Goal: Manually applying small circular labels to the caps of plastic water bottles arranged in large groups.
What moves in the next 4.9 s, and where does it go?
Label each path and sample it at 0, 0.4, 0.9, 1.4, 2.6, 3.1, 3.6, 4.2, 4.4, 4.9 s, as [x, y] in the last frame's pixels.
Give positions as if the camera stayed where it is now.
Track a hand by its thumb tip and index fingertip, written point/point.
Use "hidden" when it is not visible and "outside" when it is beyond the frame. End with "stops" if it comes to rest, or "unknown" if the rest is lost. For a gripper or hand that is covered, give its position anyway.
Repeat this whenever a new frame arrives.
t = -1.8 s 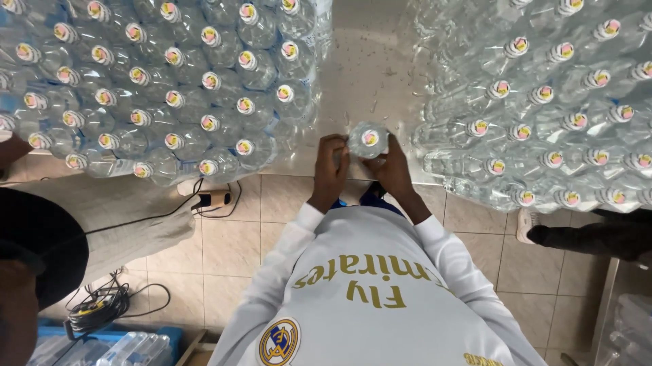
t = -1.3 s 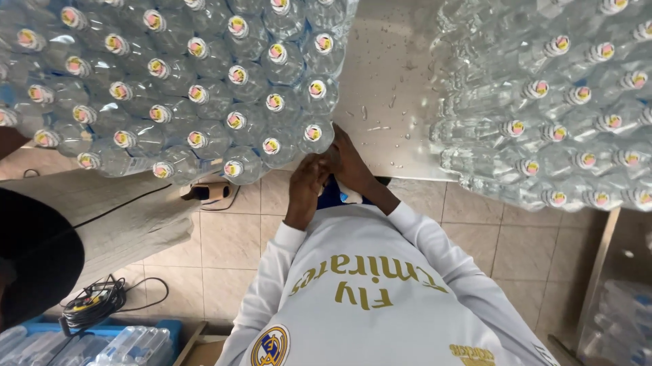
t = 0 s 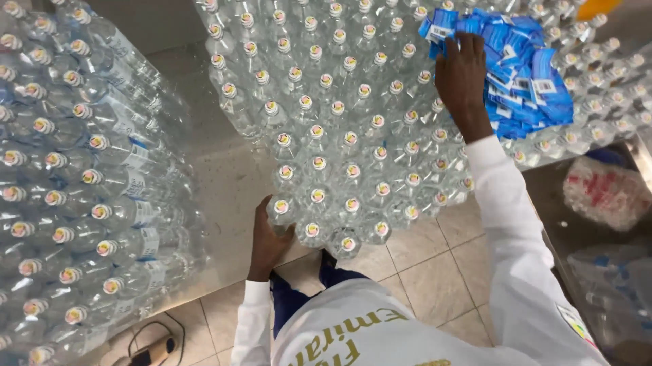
clear water bottle with white cap: [282, 212] [243, 239] [228, 246] stops
blue and white label sleeve: hidden [436, 27] [275, 202] [239, 267] [239, 265] [239, 269] [239, 277] [236, 265] [243, 272] [264, 287]
left hand: [293, 223]/[269, 195] [256, 248]/[218, 227] [208, 271]/[181, 242] [196, 251]/[215, 262] [198, 243]/[227, 262] [235, 277]/[227, 253] [222, 273]/[223, 263] [233, 281]/[239, 249] [236, 282]/[239, 266] [238, 284]/[252, 278]
right hand: [444, 54]/[446, 41] [426, 25]/[426, 21] [291, 194]/[293, 180] [213, 270]/[224, 264] [237, 272]/[239, 252] [239, 268]/[238, 253] [233, 267]/[231, 263] [245, 260]/[242, 256] [244, 263]/[245, 262] [268, 259]/[268, 259]

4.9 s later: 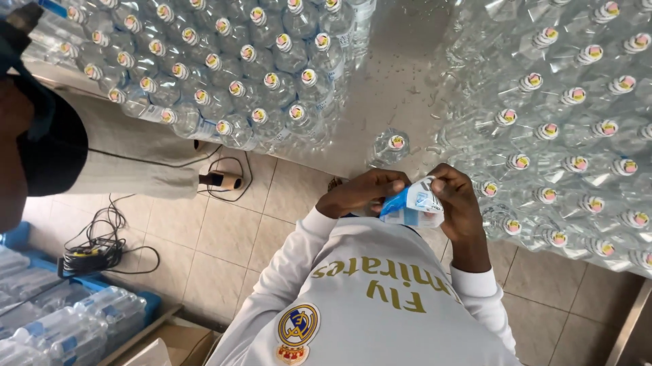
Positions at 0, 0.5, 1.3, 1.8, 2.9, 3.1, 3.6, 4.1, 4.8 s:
blue and white label sleeve: [413, 204] [392, 177] [401, 141] [395, 143] stops
left hand: [402, 186]/[410, 190] [397, 156]/[386, 161] [390, 137]/[406, 126] [382, 144]/[388, 120] [382, 145]/[389, 112] [380, 155]/[394, 119] [380, 134]/[383, 122] [385, 136]/[388, 118] [380, 134]/[384, 117]
right hand: [432, 184]/[428, 184] [409, 172]/[412, 165] [395, 162]/[395, 155] [410, 148]/[407, 135] [403, 153]/[403, 132] [405, 150]/[403, 128] [408, 145]/[405, 127] [406, 147]/[402, 122] [408, 150]/[408, 126]

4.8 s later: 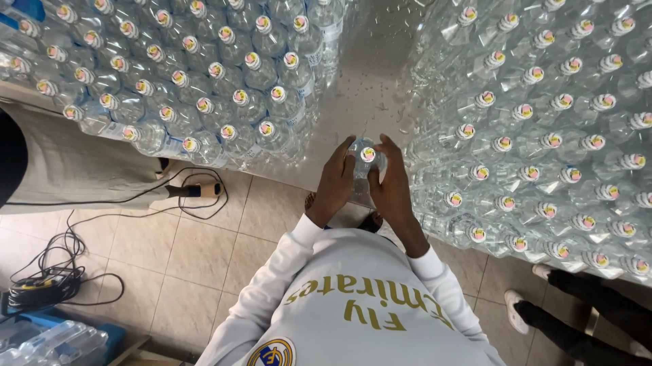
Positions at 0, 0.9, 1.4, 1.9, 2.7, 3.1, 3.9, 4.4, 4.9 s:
clear water bottle with white cap: [366, 161] [365, 163] [364, 162] [363, 163] [352, 167] [281, 180] [259, 170] stops
blue and white label sleeve: [365, 162] [363, 169] [361, 170] [359, 171] [342, 171] hidden hidden hidden hidden
left hand: [351, 153]/[354, 136] [348, 162]/[349, 142] [343, 165]/[349, 143] [341, 170]/[346, 159] [322, 183]/[320, 163] [300, 190]/[266, 173] [291, 193]/[273, 190] [342, 209]/[346, 205] [343, 204]/[348, 200]
right hand: [378, 168]/[377, 145] [379, 169]/[384, 146] [375, 173]/[384, 148] [372, 177]/[385, 152] [339, 185]/[363, 156] [291, 194]/[297, 161] [435, 136]/[466, 124] [460, 39]/[470, 32] [411, 76]/[420, 61]

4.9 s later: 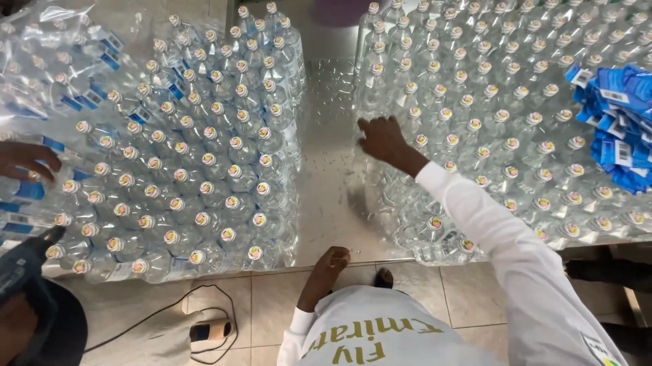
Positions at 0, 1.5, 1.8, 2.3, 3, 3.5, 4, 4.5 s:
clear water bottle with white cap: [373, 147] [380, 198] [380, 198] [380, 198] [380, 198] [380, 198] [375, 201] [362, 211]
blue and white label sleeve: hidden [480, 158] [406, 199] [369, 237] [365, 218] [387, 220] [388, 214] [374, 223]
left hand: [346, 258]/[350, 254] [400, 200]/[393, 180] [398, 198]/[397, 199] [351, 203]/[356, 232] [370, 223]/[359, 215] [372, 213]/[369, 206] [383, 218]/[364, 189] [346, 225]/[334, 195]
right hand: [361, 139]/[363, 127] [502, 147]/[501, 136] [419, 181]/[424, 183] [356, 223]/[373, 232] [374, 188]/[384, 202] [386, 221]/[391, 204] [402, 211]/[401, 207] [381, 216]/[384, 209]

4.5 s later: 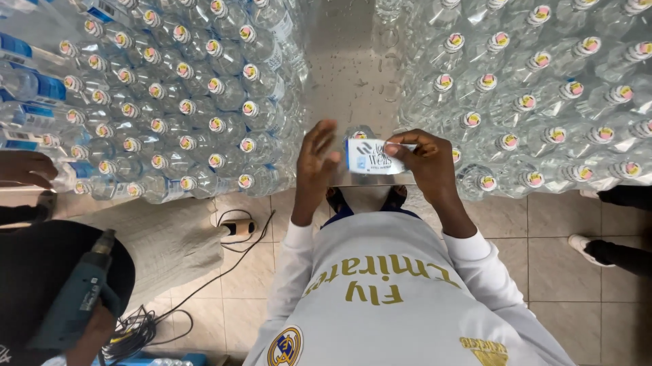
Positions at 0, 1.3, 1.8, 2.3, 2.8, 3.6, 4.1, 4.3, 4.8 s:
blue and white label sleeve: [374, 157] [397, 156] [385, 177] [363, 159] [354, 135] [360, 132] [359, 134] [359, 137] [360, 142]
left hand: [338, 160]/[330, 119] [371, 167]/[360, 154] [363, 183]/[372, 146] [359, 136]/[360, 140] [363, 137]/[357, 137] [347, 144]/[347, 109] [345, 136]/[348, 115] [343, 140]/[347, 119] [346, 145]/[345, 119]
right hand: [383, 149]/[388, 139] [401, 144]/[398, 147] [403, 155]/[398, 155] [378, 152]/[377, 142] [367, 155]/[371, 151] [370, 143]/[370, 131] [372, 145]/[374, 118] [372, 145]/[375, 118] [360, 153]/[377, 119]

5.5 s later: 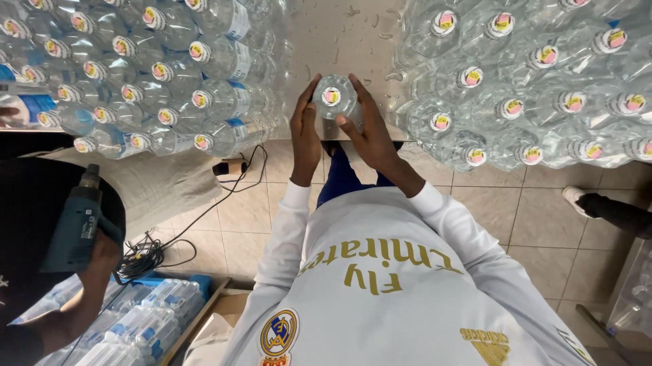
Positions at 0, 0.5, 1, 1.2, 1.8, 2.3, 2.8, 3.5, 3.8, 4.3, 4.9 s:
clear water bottle with white cap: [334, 101] [333, 99] [315, 7] outside outside outside outside stops
blue and white label sleeve: [335, 110] [337, 108] [309, 16] outside hidden hidden hidden outside stops
clear water bottle with white cap: hidden hidden hidden hidden hidden hidden outside [343, 40] [363, 75] [370, 73] [370, 73]
left hand: [311, 104]/[316, 78] [308, 106]/[308, 96] [282, 76]/[286, 73] [302, 124]/[311, 119] [309, 161]/[316, 154] [15, 68]/[33, 46] [134, 85]/[118, 73] [333, 106]/[329, 77] [362, 104]/[336, 64] [331, 104]/[305, 79] [344, 96]/[335, 69]
right hand: [339, 117]/[353, 77] [335, 125]/[357, 83] [300, 33]/outside outside outside outside outside [357, 36]/[346, 28] [402, 49]/[398, 24] outside outside

